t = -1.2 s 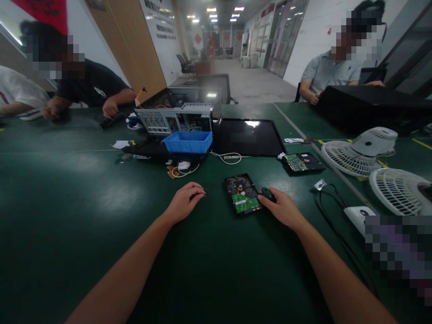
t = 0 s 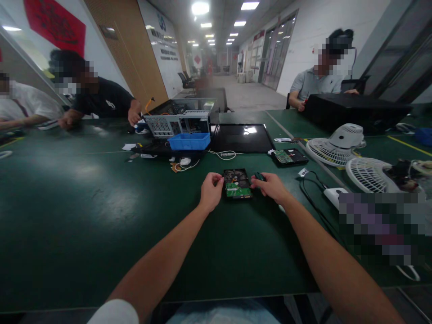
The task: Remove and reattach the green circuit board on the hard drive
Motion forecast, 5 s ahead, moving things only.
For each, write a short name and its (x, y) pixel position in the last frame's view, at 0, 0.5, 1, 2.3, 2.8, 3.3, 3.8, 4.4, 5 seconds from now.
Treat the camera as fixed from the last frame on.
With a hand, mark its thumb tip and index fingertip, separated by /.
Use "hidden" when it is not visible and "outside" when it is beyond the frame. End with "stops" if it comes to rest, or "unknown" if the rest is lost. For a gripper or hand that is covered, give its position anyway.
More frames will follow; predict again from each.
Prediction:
green-handled screwdriver: (260, 177) (260, 181) (262, 177) (261, 178) (262, 177) (257, 171) (227, 170) (219, 163) (220, 164)
left hand: (223, 179)/(222, 177) (226, 184)/(227, 182) (232, 185)/(235, 183) (231, 185)/(233, 187) (230, 184)/(231, 186) (227, 183)/(230, 184) (237, 171)/(234, 167) (227, 167)/(222, 158) (228, 168)/(225, 159)
right hand: (251, 181)/(252, 181) (251, 183)/(260, 188) (253, 179)/(257, 184) (253, 180)/(255, 182) (253, 178)/(257, 181) (257, 174)/(257, 169) (251, 174)/(249, 171) (240, 190)/(243, 172) (240, 188)/(243, 172)

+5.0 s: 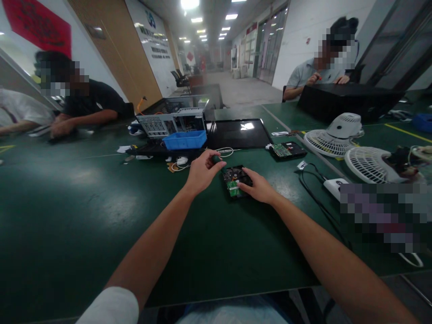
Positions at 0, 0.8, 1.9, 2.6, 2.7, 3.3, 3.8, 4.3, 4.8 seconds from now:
green-handled screwdriver: (216, 159) (218, 160) (217, 164) (230, 165) (232, 167) (224, 166) (225, 166) (228, 166) (231, 168)
left hand: (225, 163)/(221, 155) (226, 164)/(223, 157) (230, 159)/(233, 158) (243, 156)/(240, 159) (241, 157)/(240, 159) (236, 157)/(233, 160) (229, 155)/(228, 155) (229, 155)/(233, 158) (233, 156)/(236, 160)

